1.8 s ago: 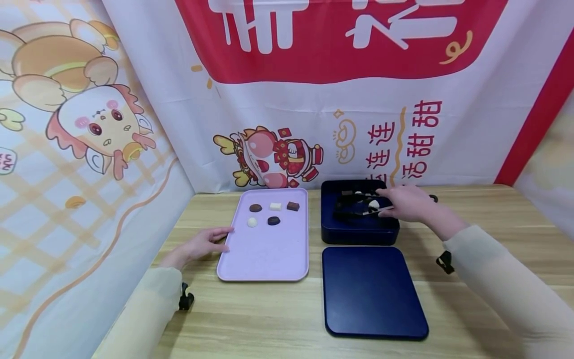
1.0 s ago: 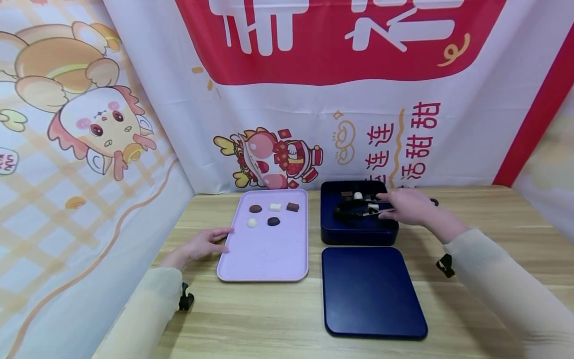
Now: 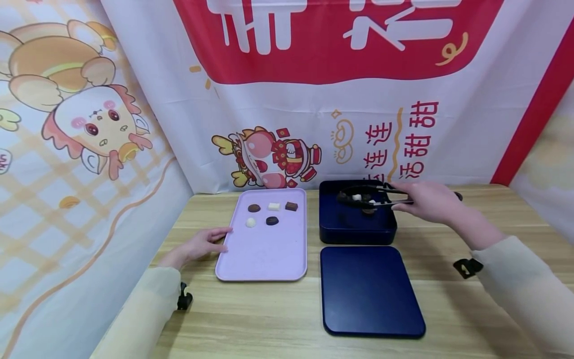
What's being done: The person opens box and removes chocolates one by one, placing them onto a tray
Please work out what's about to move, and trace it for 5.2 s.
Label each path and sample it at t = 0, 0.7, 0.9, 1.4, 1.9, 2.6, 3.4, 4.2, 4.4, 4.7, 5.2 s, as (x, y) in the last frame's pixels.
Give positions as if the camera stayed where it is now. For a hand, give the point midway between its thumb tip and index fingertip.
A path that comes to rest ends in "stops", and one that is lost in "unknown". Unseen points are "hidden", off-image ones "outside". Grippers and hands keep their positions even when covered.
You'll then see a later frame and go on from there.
black kitchen tongs: (387, 196) (373, 195) (366, 196) (350, 200) (338, 203) (325, 207) (321, 209) (340, 199) (349, 197) (366, 197) (390, 197)
dark round chocolate: (341, 195) (326, 196) (319, 199) (306, 205) (296, 210) (291, 217) stops
right hand: (386, 197) (372, 197) (366, 197) (349, 200) (333, 202) (322, 207) (318, 210) (336, 197) (346, 196) (364, 196) (387, 198)

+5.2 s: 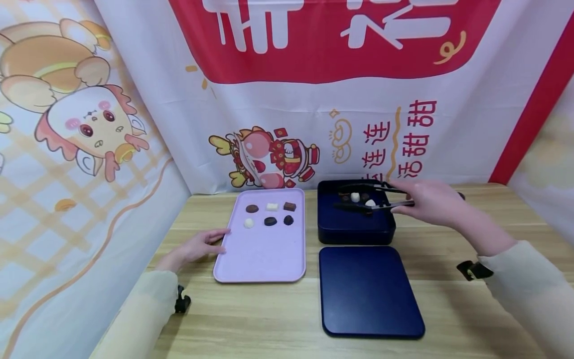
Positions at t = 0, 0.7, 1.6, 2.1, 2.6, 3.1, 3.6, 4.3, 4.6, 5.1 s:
black kitchen tongs: (388, 197) (404, 202) (404, 204) (401, 203) (398, 204) (400, 204) (400, 207) (398, 199) (392, 198) (370, 198)
brown oval chocolate: hidden hidden (366, 212) (366, 212) (366, 212) (364, 213) (362, 216) (355, 206) (347, 202) (324, 201)
right hand: (385, 198) (400, 202) (398, 205) (396, 204) (393, 205) (397, 206) (396, 209) (395, 200) (390, 198) (368, 197)

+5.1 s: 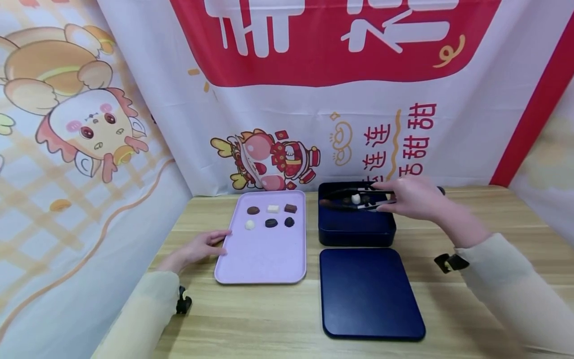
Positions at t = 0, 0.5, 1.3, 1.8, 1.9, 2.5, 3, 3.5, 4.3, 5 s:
black kitchen tongs: (371, 199) (339, 207) (298, 222) (286, 225) (285, 225) (277, 227) (277, 230) (278, 231) (300, 213) (368, 195)
brown oval chocolate: (326, 202) (295, 214) (262, 231) (251, 236) (250, 237) (241, 237) (244, 241) stops
right hand: (369, 199) (337, 208) (296, 223) (283, 225) (281, 225) (273, 228) (274, 232) (278, 233) (297, 212) (367, 195)

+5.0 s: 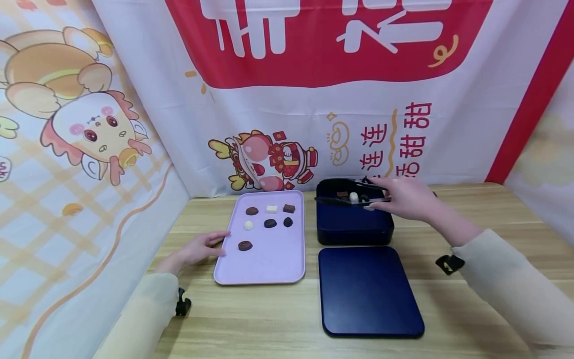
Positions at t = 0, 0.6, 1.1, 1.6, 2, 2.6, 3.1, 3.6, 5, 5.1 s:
black kitchen tongs: (365, 193) (392, 200) (390, 201) (387, 203) (381, 202) (378, 204) (376, 204) (379, 201) (337, 221) (330, 222)
dark round chocolate: (344, 200) (344, 200) (344, 200) (344, 200) (344, 200) (340, 204) (339, 204) (337, 201) (295, 228) (290, 230)
right hand: (364, 194) (389, 201) (390, 202) (385, 203) (377, 203) (376, 204) (374, 203) (377, 202) (337, 221) (330, 222)

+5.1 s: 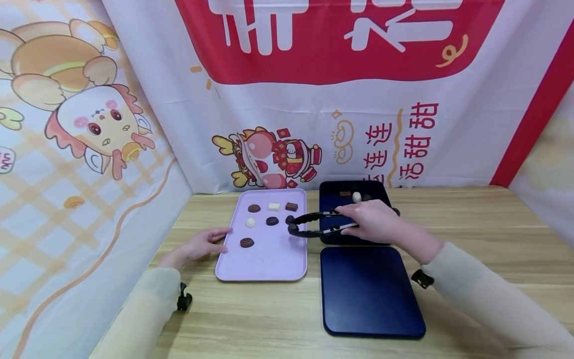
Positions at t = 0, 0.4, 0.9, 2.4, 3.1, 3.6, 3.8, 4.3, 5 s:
black kitchen tongs: (335, 221) (319, 224) (308, 227) (349, 212) (394, 198) (397, 198) (392, 196) (382, 196) (377, 198)
dark round chocolate: (293, 228) (278, 234) (270, 238) stops
right hand: (334, 222) (316, 225) (307, 228) (346, 214) (393, 199) (394, 199) (389, 197) (378, 195) (373, 198)

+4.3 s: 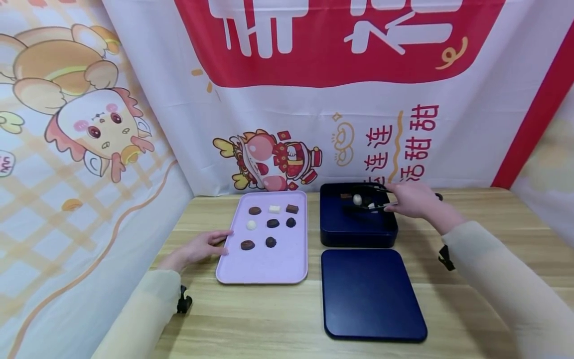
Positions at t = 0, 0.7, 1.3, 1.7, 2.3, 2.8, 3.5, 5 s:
black kitchen tongs: (383, 197) (378, 199) (377, 200) (379, 201) (387, 198) (383, 201) (363, 213) (332, 232)
brown rectangular chocolate: (346, 195) (340, 200) (339, 200) (340, 200) (345, 195) (336, 199) (314, 215) (292, 240)
right hand: (379, 197) (374, 200) (371, 200) (374, 199) (384, 197) (381, 200) (361, 214) (327, 230)

